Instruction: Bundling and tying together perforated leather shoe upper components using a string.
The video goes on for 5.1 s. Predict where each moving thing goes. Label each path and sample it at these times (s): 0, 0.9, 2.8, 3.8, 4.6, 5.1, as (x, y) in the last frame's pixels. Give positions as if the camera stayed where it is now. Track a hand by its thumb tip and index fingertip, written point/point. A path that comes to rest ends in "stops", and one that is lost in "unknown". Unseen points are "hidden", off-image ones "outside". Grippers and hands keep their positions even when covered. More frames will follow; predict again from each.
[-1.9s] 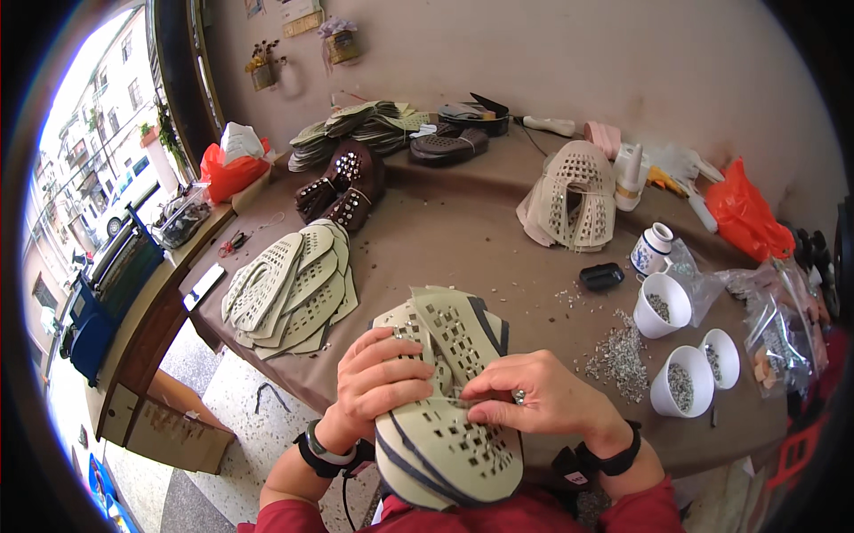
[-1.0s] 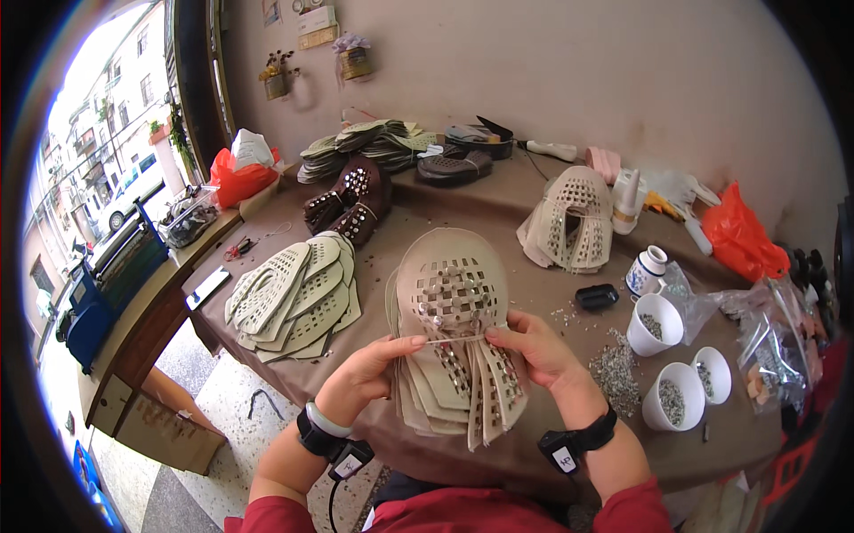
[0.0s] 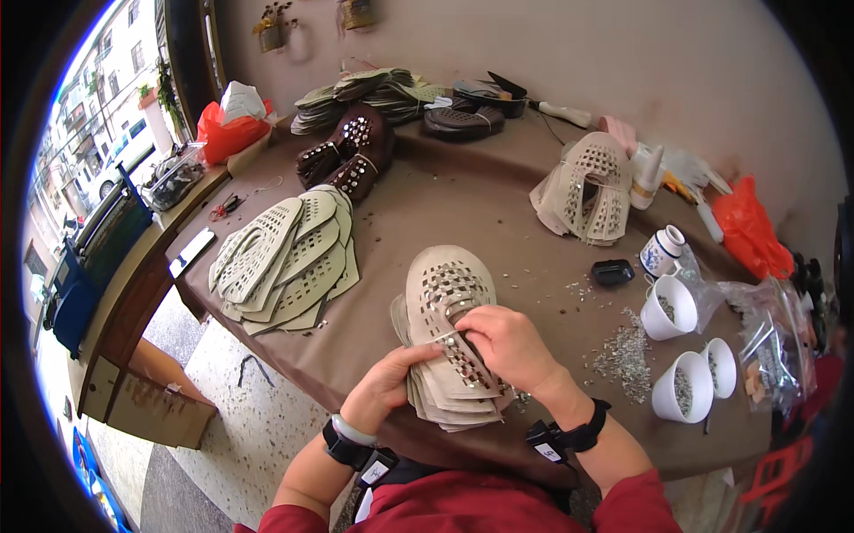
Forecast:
stack of beige studded shoe uppers: (451, 340) (488, 345) (462, 323) (453, 322) (441, 329) (414, 340)
white string: (447, 334) (482, 306) (520, 293) (541, 318) (535, 324) (464, 398)
left hand: (436, 346)/(450, 340) (479, 341)/(464, 295) (423, 304)/(425, 295) (482, 324)/(481, 321) (452, 354)/(454, 333) (396, 453)/(410, 406)
right hand: (472, 332)/(466, 323) (486, 301)/(504, 306) (547, 289)/(553, 305) (627, 327)/(629, 313) (564, 313)/(615, 274) (471, 380)/(495, 333)

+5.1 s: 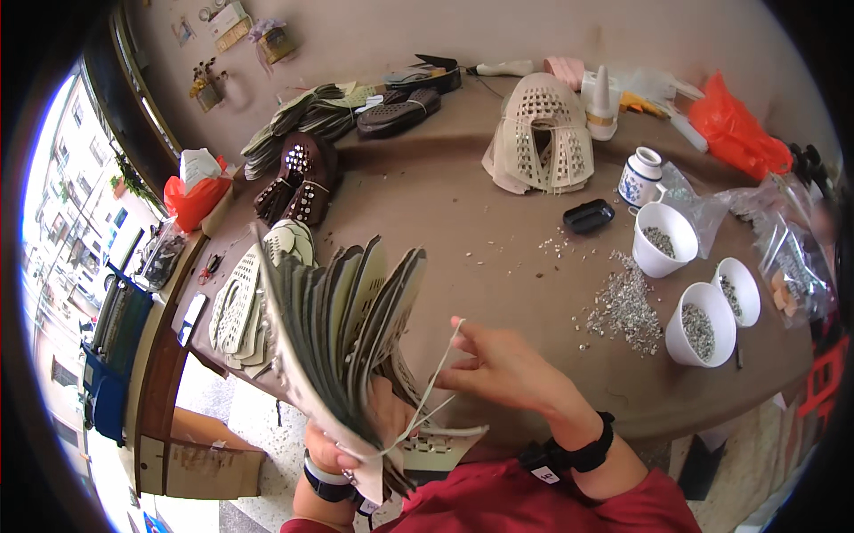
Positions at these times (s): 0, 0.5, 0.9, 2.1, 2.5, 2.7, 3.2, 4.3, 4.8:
stack of beige studded shoe uppers: (344, 353) (405, 430) (353, 337) (501, 389) (403, 295) (405, 293) (405, 307) (368, 299) (331, 309)
white string: (427, 397) (397, 436) (371, 469) (463, 473) (377, 334) (387, 328) (422, 275) (401, 302) (407, 330)
left hand: (348, 464)/(358, 417) (317, 424)/(335, 411) (305, 368)/(316, 384) (355, 423)/(422, 415) (316, 327)/(386, 327) (348, 330)/(384, 314) (396, 280)/(396, 292) (365, 296)/(376, 280) (279, 288)/(327, 267)
right hand: (440, 374)/(464, 317) (422, 411)/(401, 354) (406, 405)/(387, 363) (453, 371)/(440, 335) (462, 290)/(445, 269) (437, 283)/(433, 273) (407, 285)/(415, 266) (382, 335)/(413, 243) (365, 360)/(391, 242)

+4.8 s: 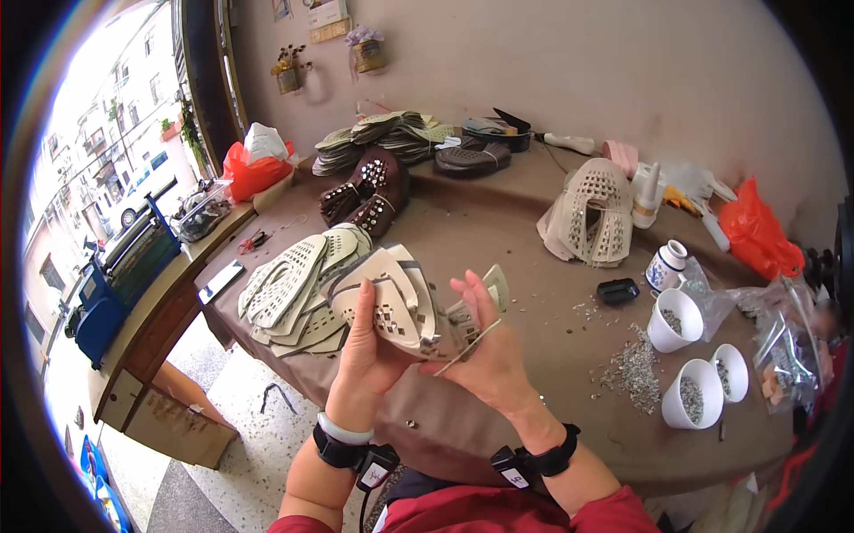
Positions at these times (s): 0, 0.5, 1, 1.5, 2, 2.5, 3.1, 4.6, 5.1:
stack of beige studded shoe uppers: (407, 313) (437, 336) (426, 334) (435, 346) (460, 345) (450, 348) (485, 362) (477, 367) (446, 346)
white string: (470, 346) (486, 365) (474, 376) (515, 367) (524, 348) (493, 361) (482, 341) (502, 340) (445, 319)
left hand: (366, 281)/(408, 277) (426, 310)/(450, 315) (433, 312)/(452, 307) (466, 346)/(465, 326) (490, 391)/(497, 358) (503, 430)/(512, 387) (445, 373)/(472, 368) (475, 408)/(469, 360) (368, 352)/(423, 333)
right hand: (424, 364)/(475, 271) (457, 403)/(472, 320) (446, 411)/(461, 342) (483, 398)/(496, 320) (491, 378)/(488, 290) (467, 391)/(485, 282) (502, 356)/(487, 293) (505, 356)/(511, 320) (554, 247)/(546, 247)

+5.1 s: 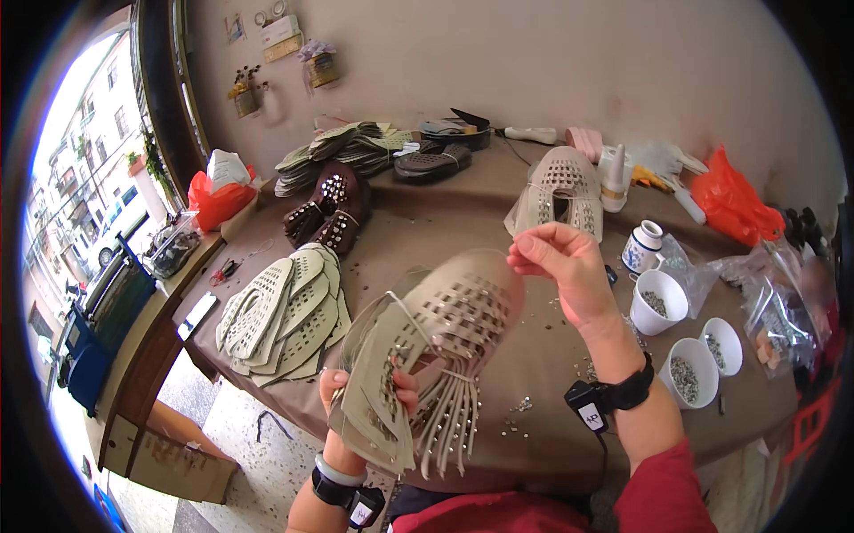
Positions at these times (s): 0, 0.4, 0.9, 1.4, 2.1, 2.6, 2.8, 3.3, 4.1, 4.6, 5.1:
stack of beige studded shoe uppers: (424, 357) (396, 368) (401, 359) (432, 349) (433, 355) (427, 358) (433, 354) (441, 351) (547, 156) (507, 128) (498, 164)
white string: (420, 330) (393, 355) (389, 339) (411, 339) (415, 336) (393, 325) (404, 325) (450, 337) (544, 144) (489, 118) (512, 160)
left hand: (346, 372)/(399, 347) (336, 367)/(353, 369) (378, 343)/(386, 341) (402, 340)/(399, 334) (395, 330)/(397, 326) (396, 324)/(380, 327) (418, 343)/(392, 346) (415, 334)/(415, 337) (515, 133)/(511, 135) (481, 132)/(482, 136) (549, 191)/(536, 198)
right hand: (524, 246)/(516, 247) (436, 327)/(435, 306) (437, 317)/(429, 300) (450, 328)/(449, 305) (415, 311)/(404, 302) (410, 323)/(400, 301) (415, 315)/(404, 283) (601, 396)/(598, 376) (602, 421)/(602, 414) stops

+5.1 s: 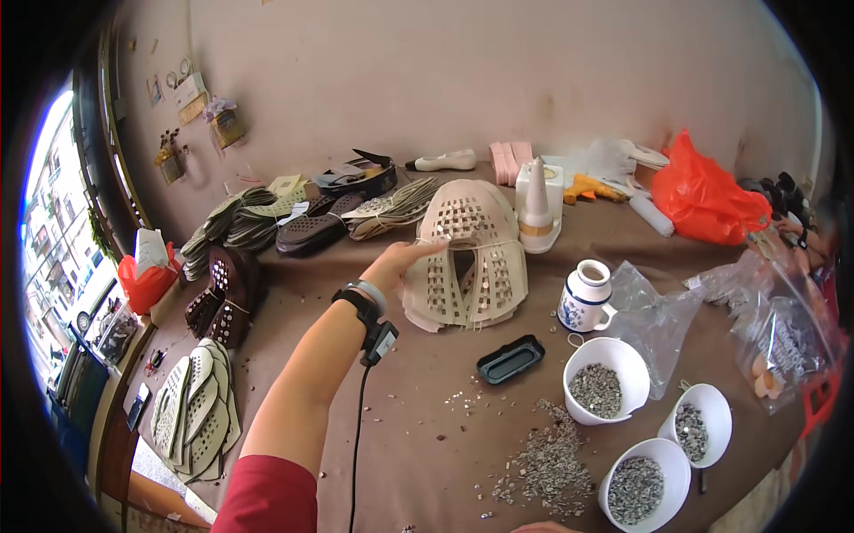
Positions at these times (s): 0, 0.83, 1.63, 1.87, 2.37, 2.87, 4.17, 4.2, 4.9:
stack of beige studded shoe uppers: (466, 253) (424, 180) (436, 200) stops
left hand: (440, 241)/(434, 249) (422, 195)/(415, 203) (204, 436)/(189, 407) (229, 471)/(200, 434) (204, 419)/(171, 398) (222, 426)/(195, 404) (260, 319)/(248, 292) (267, 314)/(254, 288) (295, 248)/(308, 254)
right hand: outside outside (536, 525)/(534, 520) (557, 507)/(556, 500) (562, 502)/(564, 495) (558, 502)/(560, 493) (456, 513)/(447, 497) (464, 514)/(456, 500) (503, 529)/(496, 525)

